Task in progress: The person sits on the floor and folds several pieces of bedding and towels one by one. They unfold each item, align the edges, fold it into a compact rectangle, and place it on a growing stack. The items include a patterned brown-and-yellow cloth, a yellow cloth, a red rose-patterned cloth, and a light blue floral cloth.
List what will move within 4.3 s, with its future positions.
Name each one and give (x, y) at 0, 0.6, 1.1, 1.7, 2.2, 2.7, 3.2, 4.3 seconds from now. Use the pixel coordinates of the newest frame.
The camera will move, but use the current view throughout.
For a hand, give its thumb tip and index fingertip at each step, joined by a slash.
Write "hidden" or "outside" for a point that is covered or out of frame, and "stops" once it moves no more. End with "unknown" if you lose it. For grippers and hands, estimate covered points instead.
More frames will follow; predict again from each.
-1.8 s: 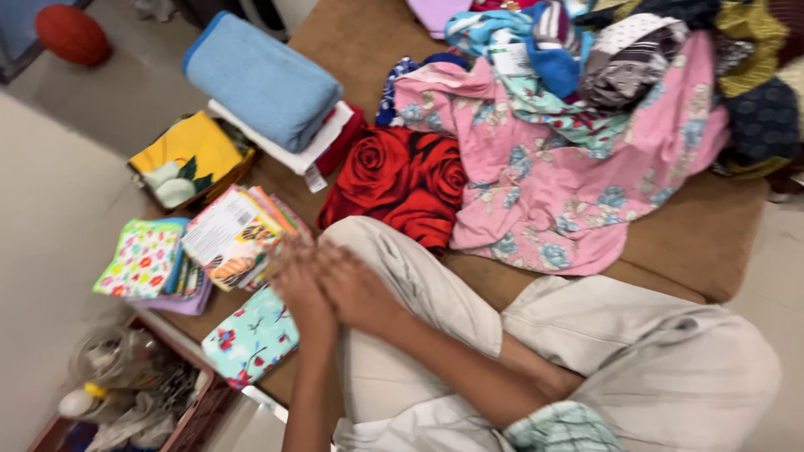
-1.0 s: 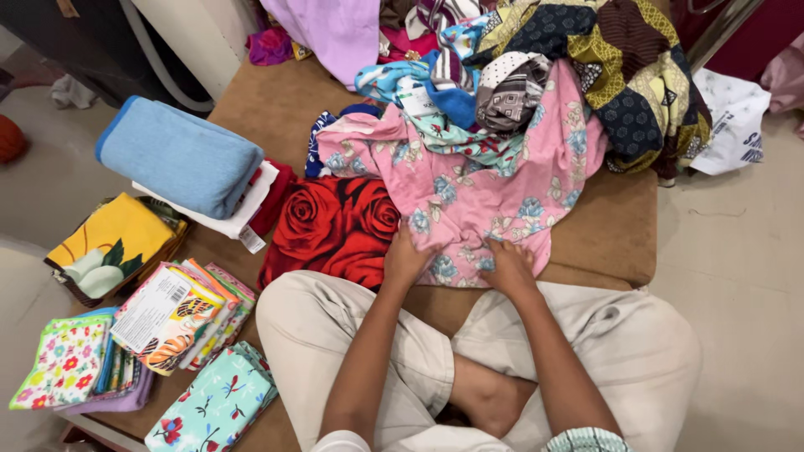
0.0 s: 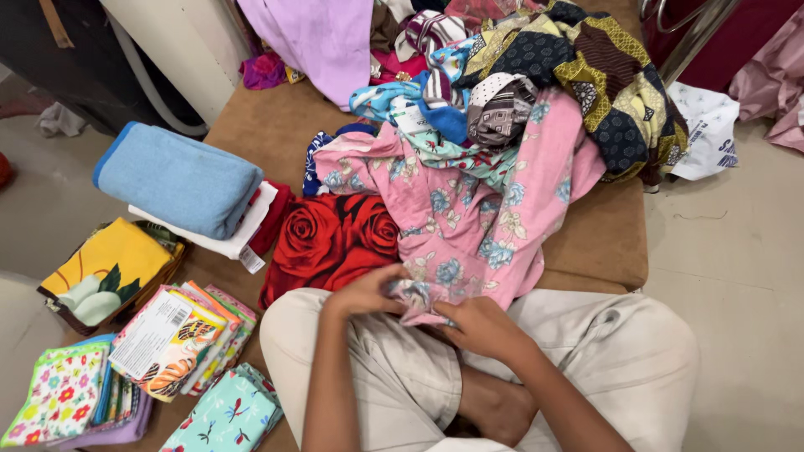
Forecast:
pink floral cloth: (465, 226) (481, 218) (502, 225) (497, 224) (486, 224) (452, 240) (412, 288) (422, 272)
left hand: (402, 305)/(410, 279) (418, 303)/(420, 301) (492, 296)/(482, 284) (420, 241)/(437, 228) (480, 281)/(460, 244) (335, 236)/(338, 226) (216, 325)/(200, 317) (429, 275)/(406, 242)
right hand: (448, 327)/(440, 306) (571, 267)/(577, 248) (623, 232)/(611, 221) (604, 238)/(609, 225) (559, 242)/(568, 222) (448, 334)/(453, 330) (478, 263)/(502, 235) (411, 384)/(405, 369)

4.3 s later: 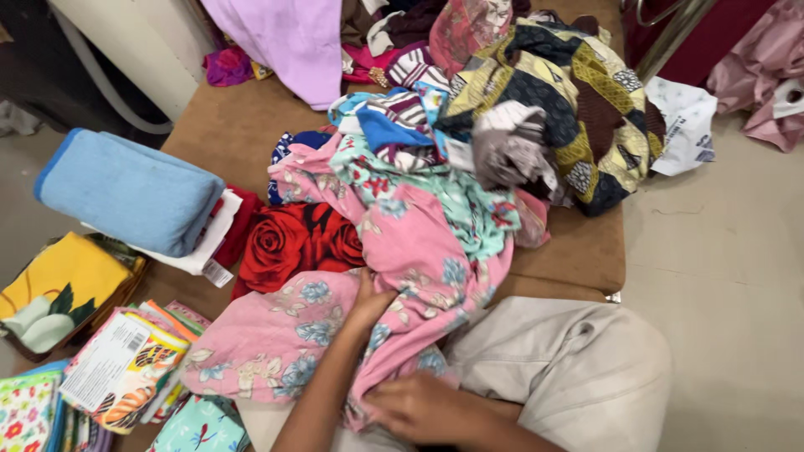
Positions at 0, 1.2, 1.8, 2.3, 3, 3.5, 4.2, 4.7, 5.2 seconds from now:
pink floral cloth: (389, 289) (394, 276) (305, 311) (327, 315) (383, 225) (364, 179) (373, 188) stops
butterfly-print washcloth pack with label: (427, 132) (448, 153) (426, 235) (464, 370) (471, 295) (451, 235) (490, 198) (447, 269) (453, 280)
crumpled mint floral cloth: (446, 195) (446, 195) (446, 195) (446, 195) (419, 171) (401, 111) stops
grey and white patterned cloth: (513, 147) (513, 147) (513, 147) (513, 147) (513, 147) (485, 142) (487, 131) stops
brown, yellow and navy patchwork cloth: (572, 107) (572, 107) (572, 107) (572, 107) (572, 107) (565, 101) (557, 100) stops
left hand: (398, 287)/(375, 252) (375, 202)/(341, 197) (395, 242)/(413, 236) (388, 261)/(380, 244) (434, 242)/(428, 227) (429, 160)/(421, 151) (417, 259)/(430, 256) (426, 275)/(448, 293) (422, 260)/(437, 265)
right hand: (377, 415)/(370, 399) (458, 176)/(457, 152) (421, 319)/(405, 302) (523, 405)/(505, 376) (456, 253)/(453, 227) (442, 199)/(452, 186) (514, 217)/(506, 191) (430, 344)/(419, 327) (439, 272)/(441, 255)

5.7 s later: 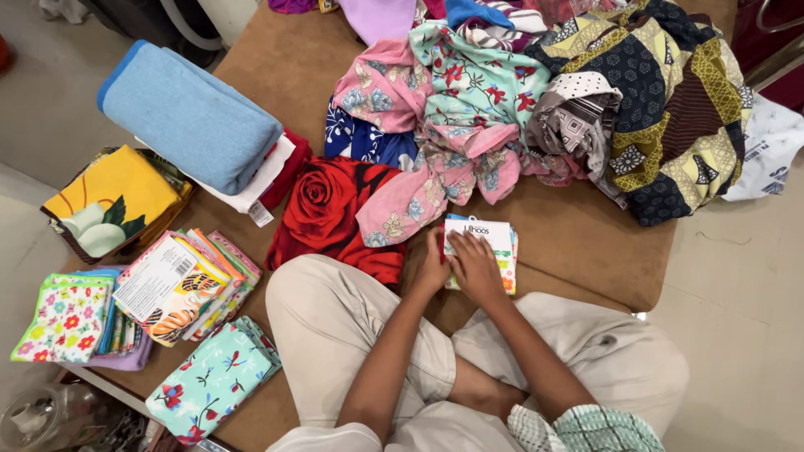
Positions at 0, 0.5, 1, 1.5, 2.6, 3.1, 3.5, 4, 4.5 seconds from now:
butterfly-print washcloth pack with label: (480, 254) (478, 252) (496, 281) (478, 265) (474, 272) (471, 297) (323, 253) (183, 271) (169, 285)
left hand: (453, 259)/(442, 228) (457, 258)/(446, 222) (483, 283)/(491, 248) (452, 267)/(442, 245) (462, 268)/(450, 239) (443, 289)/(447, 227) (199, 368)/(239, 292) (164, 314)/(127, 305) (156, 322)/(128, 321)
right hand: (454, 256)/(455, 233) (465, 258)/(481, 232) (544, 233)/(547, 221) (502, 252)/(499, 233) (461, 262)/(466, 238) (486, 282)/(471, 251) (332, 253)/(327, 235) (190, 293)/(188, 296) (203, 294)/(215, 255)

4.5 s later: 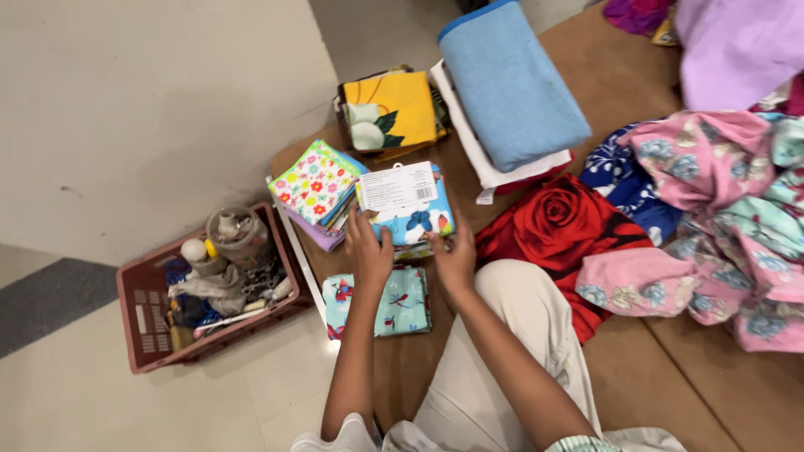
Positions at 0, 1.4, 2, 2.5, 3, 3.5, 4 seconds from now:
small bright blue cloth: outside outside outside outside (778, 366) outside (748, 337)
purple and white striped cloth: outside outside outside outside outside (767, 282) (767, 282)
left hand: (385, 228)/(370, 214) (773, 309)/outside (746, 295)/(762, 263) (724, 297)/(744, 272) (670, 328)/(663, 308) (700, 204)/(702, 173) (658, 296)/(648, 276)
right hand: (432, 232)/(459, 207) outside outside (798, 374)/(768, 361) (622, 415)/(630, 420) (689, 377)/(686, 372) (669, 332)/(671, 305)

